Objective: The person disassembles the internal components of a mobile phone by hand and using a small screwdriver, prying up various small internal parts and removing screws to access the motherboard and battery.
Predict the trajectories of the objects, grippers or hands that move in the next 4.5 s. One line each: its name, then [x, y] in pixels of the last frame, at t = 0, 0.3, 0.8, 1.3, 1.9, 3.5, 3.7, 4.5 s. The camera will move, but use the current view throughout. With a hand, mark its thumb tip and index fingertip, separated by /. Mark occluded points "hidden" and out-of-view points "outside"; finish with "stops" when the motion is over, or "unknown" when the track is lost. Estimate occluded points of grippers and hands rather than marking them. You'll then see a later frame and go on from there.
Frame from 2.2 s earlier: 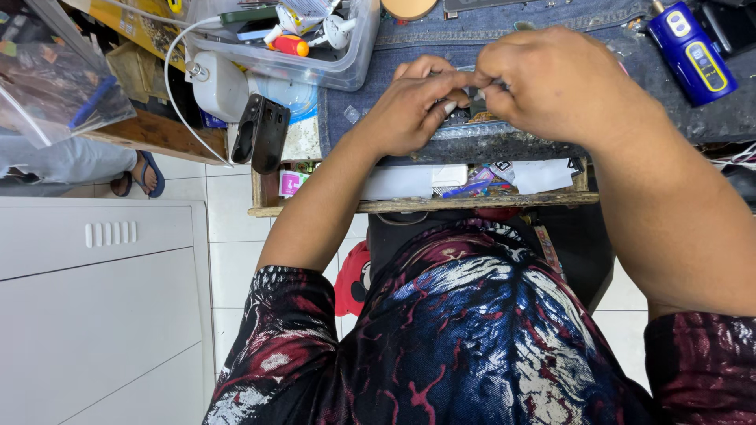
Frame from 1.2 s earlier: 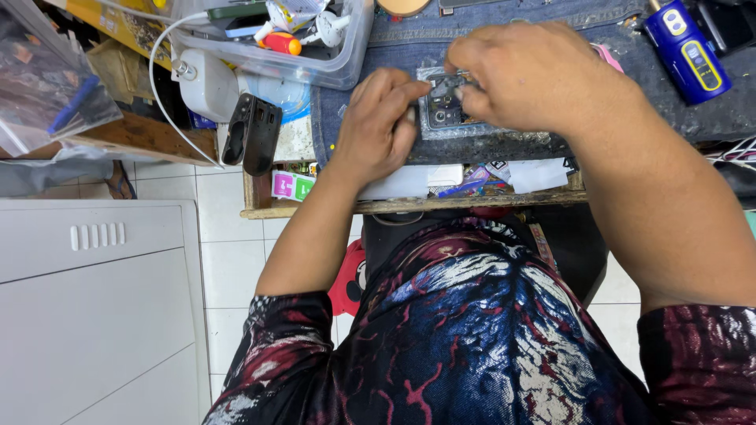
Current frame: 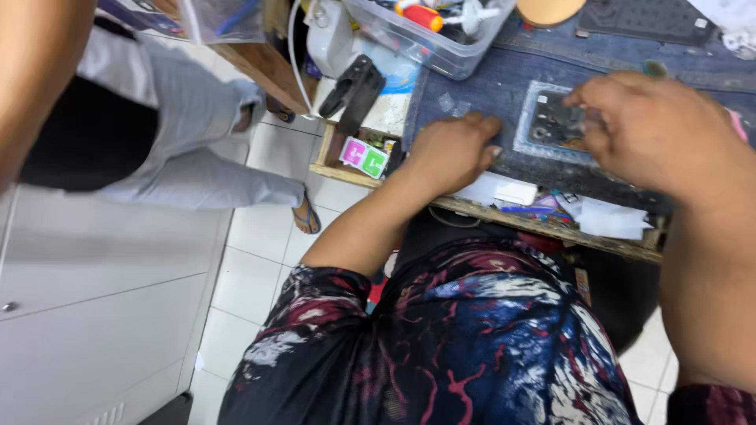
silver precision screwdriver with red cap: [587, 122] [633, 156] [710, 213] [705, 223] [718, 228] [721, 220] [720, 218] [734, 222]
left hand: [492, 157]/[490, 134] [524, 136]/[529, 119] [650, 76]/[680, 47] [512, 103]/[529, 78] outside unknown
right hand: [579, 131]/[567, 102] [598, 142]/[589, 114] [701, 213]/[719, 214] [707, 230]/[718, 237] [722, 240]/[734, 246] [727, 227]/[736, 234] [724, 227]/[730, 235] [739, 226]/[748, 227]

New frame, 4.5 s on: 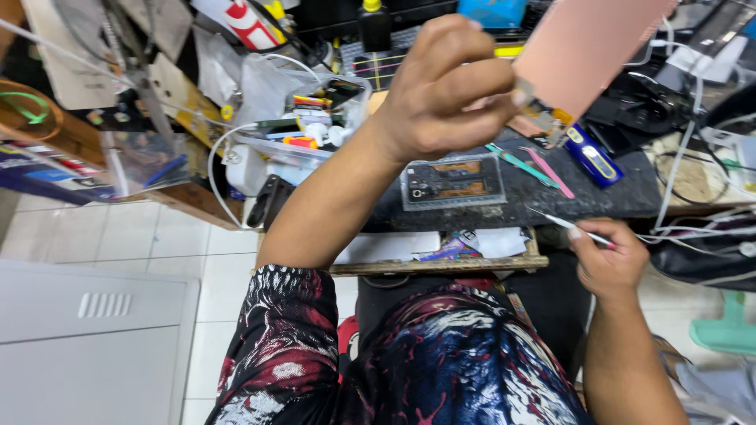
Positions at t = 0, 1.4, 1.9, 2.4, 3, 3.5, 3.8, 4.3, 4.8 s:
silver precision screwdriver with red cap: [573, 228] [595, 246] [606, 248] [610, 250] [599, 243] [491, 210] [481, 202] [479, 206] [477, 194]
left hand: [502, 105]/[512, 101] [643, 161]/[666, 131] [469, 123]/[469, 119] [472, 120]/[473, 119] [454, 120]/[449, 117] [432, 192]/[425, 178] [430, 192]/[422, 177] [432, 198]/[425, 180] [435, 197]/[430, 182]
right hand: [577, 230]/[583, 228] [599, 250]/[609, 251] [612, 253]/[621, 254] [612, 251]/[622, 255] [603, 247]/[614, 251] [494, 211]/[507, 209] [480, 203]/[493, 201] [478, 206]/[490, 204] [477, 198]/[483, 194]

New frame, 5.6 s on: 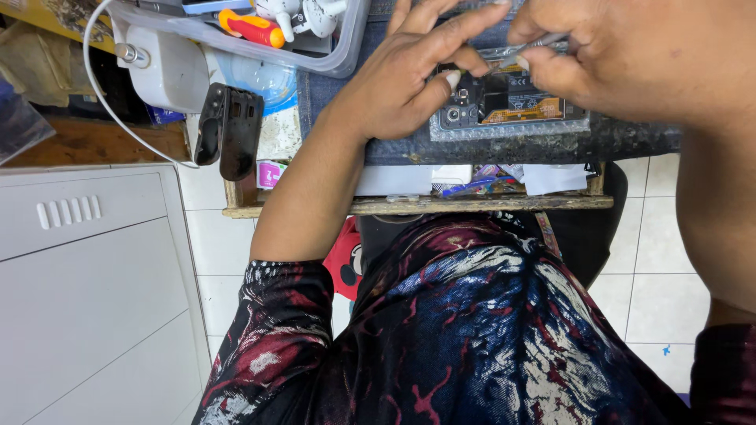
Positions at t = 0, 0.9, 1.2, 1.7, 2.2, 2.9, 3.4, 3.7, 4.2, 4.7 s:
silver precision screwdriver with red cap: [532, 46] [490, 114] [491, 112] [493, 108] [499, 99] [480, 108] [566, 104] [662, 117] [689, 139] [727, 81]
left hand: [438, 82]/[488, 10] [443, 127]/[492, 98] [444, 127]/[479, 106] [421, 48]/[438, 37] [413, 45]/[432, 31] [408, 35]/[427, 3] outside outside outside outside
right hand: [522, 54]/[524, 27] [508, 116]/[513, 108] [505, 122]/[506, 115] [497, 109]/[480, 85] [491, 110]/[488, 73] [490, 103]/[476, 84] [538, 108]/[604, 66] [633, 125]/[734, 90] [663, 143]/outside [684, 79]/outside

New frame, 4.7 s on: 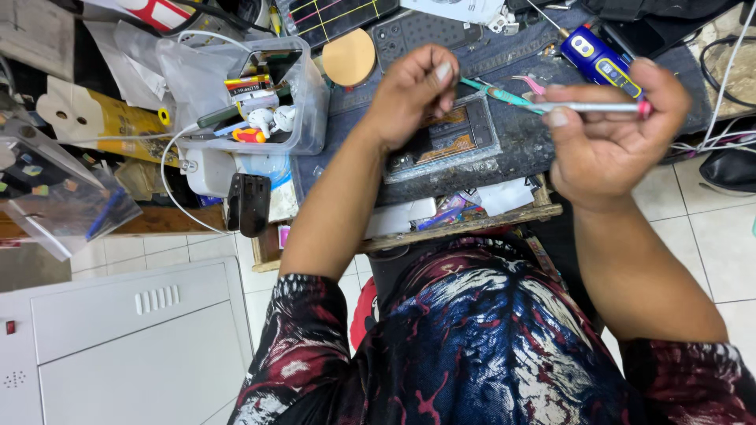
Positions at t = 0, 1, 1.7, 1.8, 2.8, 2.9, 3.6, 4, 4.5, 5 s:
silver precision screwdriver with red cap: [585, 107] [527, 102] [494, 71] [493, 71] [482, 73] [480, 69] [482, 74] [483, 77] [467, 68] [458, 75]
left hand: [449, 67]/[452, 74] [456, 94]/[459, 104] [453, 108]/[477, 95] [455, 107]/[476, 97] unknown
right hand: [559, 112]/[632, 74] [505, 105]/[570, 66] [491, 79]/[497, 60] [490, 80]/[497, 59] [479, 67]/[502, 59] [480, 64]/[498, 52] [479, 75]/[465, 47] [489, 66]/[472, 40] [482, 65]/[484, 64] [483, 71]/[480, 76]

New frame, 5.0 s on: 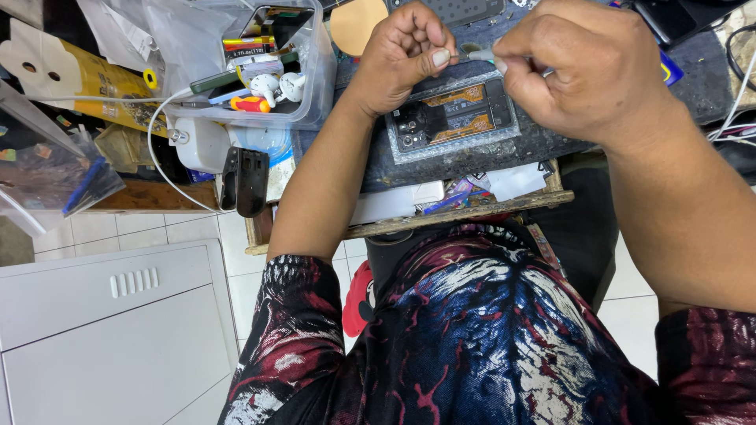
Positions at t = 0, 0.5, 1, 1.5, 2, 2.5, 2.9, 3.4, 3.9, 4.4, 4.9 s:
silver precision screwdriver with red cap: [494, 57] [504, 60] [496, 61] [484, 47] [490, 54] [495, 62] [501, 53] [508, 42] [522, 64] [530, 76] [520, 95]
left hand: [447, 55]/[436, 40] [478, 82]/[483, 67] [467, 82]/[494, 53] [450, 54]/[460, 42] unknown
right hand: [520, 53]/[519, 58] [513, 57]/[513, 50] [501, 59]/[503, 49] [493, 53]/[489, 33] [503, 47]/[488, 11] [504, 56]/[477, 21] [496, 56]/[484, 34] [504, 54]/[504, 29] [521, 68]/[536, 59] [521, 85]/[536, 72] [532, 103]/[547, 95]

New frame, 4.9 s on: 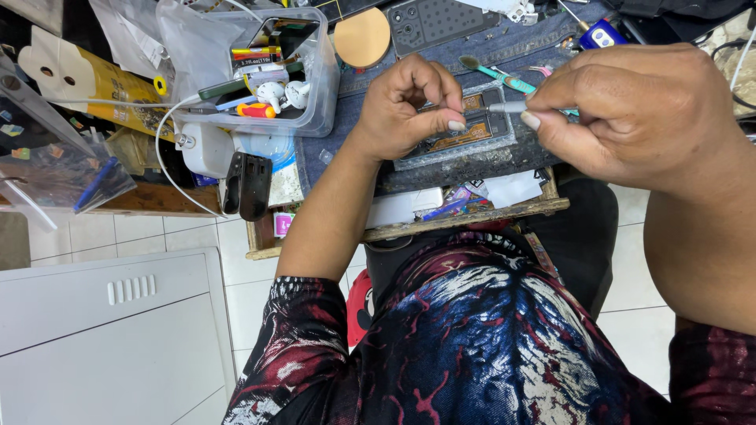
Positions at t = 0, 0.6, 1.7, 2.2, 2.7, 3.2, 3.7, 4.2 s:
silver precision screwdriver with red cap: [520, 107] [506, 102] [553, 91] [587, 99] [561, 108] [542, 114] [527, 105] [504, 107]
left hand: [462, 121]/[429, 100] [472, 110]/[444, 99] [489, 129]/[493, 116] [502, 113]/[503, 103] [477, 110]/[460, 89] [477, 111]/[460, 90] [481, 106]/[463, 91] [474, 116]/[489, 100]
right hand: [531, 114]/[545, 107] [526, 112]/[532, 103] [550, 100]/[553, 85] [586, 107]/[596, 99] [571, 115]/[589, 110] [553, 124]/[570, 120] [541, 116]/[557, 117] [519, 103]/[523, 96]

